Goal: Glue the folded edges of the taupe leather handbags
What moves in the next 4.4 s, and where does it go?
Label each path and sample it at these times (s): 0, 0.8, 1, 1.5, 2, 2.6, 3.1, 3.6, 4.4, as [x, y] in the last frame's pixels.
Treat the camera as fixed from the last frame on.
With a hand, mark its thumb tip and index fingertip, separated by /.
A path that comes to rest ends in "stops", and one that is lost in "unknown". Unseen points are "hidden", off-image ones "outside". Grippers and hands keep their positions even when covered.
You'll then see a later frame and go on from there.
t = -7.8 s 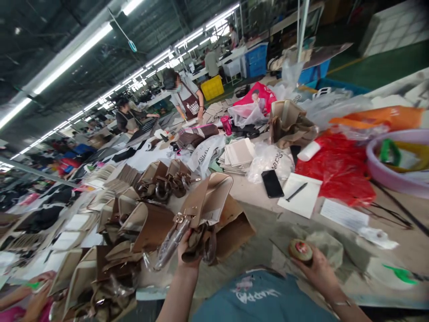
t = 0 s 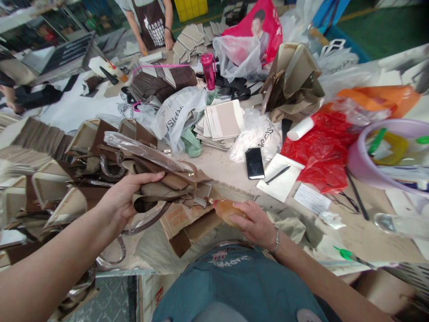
taupe leather handbag: [168, 183] [164, 185] [166, 185] [169, 182] [171, 176] [183, 166] [183, 165] [185, 165] [187, 170]
amber glue squeeze bottle: [229, 212] [228, 215] [231, 209] [233, 204] [234, 200] [239, 189] [249, 173] [246, 178] [246, 181]
left hand: [166, 178]/[165, 173] [164, 183]/[164, 176] [165, 182]/[165, 174] [168, 176]/[167, 172] [171, 171]/[171, 168] [180, 155]/[183, 154] [180, 153]/[184, 153] [181, 152]/[184, 152] [185, 156]/[187, 157]
right hand: [240, 221]/[230, 220] [240, 223]/[230, 221] [239, 218]/[230, 214] [240, 211]/[238, 203] [238, 209]/[239, 201] [243, 199]/[244, 191] [251, 188]/[259, 176] [248, 190]/[252, 179] [249, 193]/[254, 181]

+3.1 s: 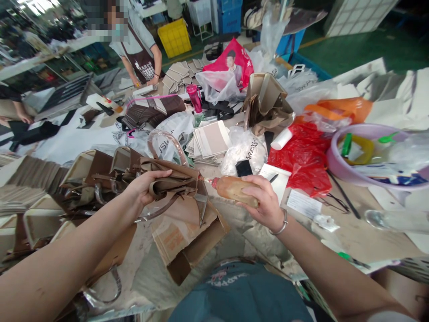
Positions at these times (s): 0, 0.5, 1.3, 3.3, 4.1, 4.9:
taupe leather handbag: [176, 187] [177, 186] [179, 191] [179, 193] [178, 195] [177, 197]
amber glue squeeze bottle: [233, 190] [232, 193] [233, 196] [230, 214] [228, 219] [229, 221]
right hand: [238, 203]/[241, 191] [236, 205]/[237, 194] [238, 207]/[240, 195] [235, 216]/[236, 207] [232, 221]/[233, 212] [235, 221]/[236, 213]

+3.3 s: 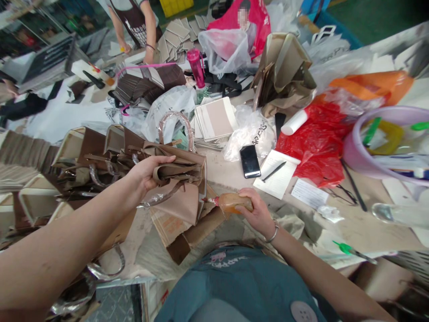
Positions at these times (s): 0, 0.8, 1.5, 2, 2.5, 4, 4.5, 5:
taupe leather handbag: [178, 179] [176, 181] [175, 183] [173, 185] [170, 190] hidden hidden [159, 222]
amber glue squeeze bottle: [233, 203] [230, 208] [230, 210] [229, 210] [231, 209] [280, 230] [276, 244] [276, 244]
left hand: [175, 163]/[178, 162] [174, 164]/[176, 164] [172, 166]/[175, 165] [171, 169]/[173, 168] [168, 173]/[169, 172] unknown
right hand: [237, 205]/[239, 196] [234, 210]/[236, 201] [237, 209]/[239, 201] [235, 208]/[238, 201] [236, 206]/[241, 200] [271, 233]/[279, 222] [224, 291]/[220, 250] [172, 238]/[176, 236]

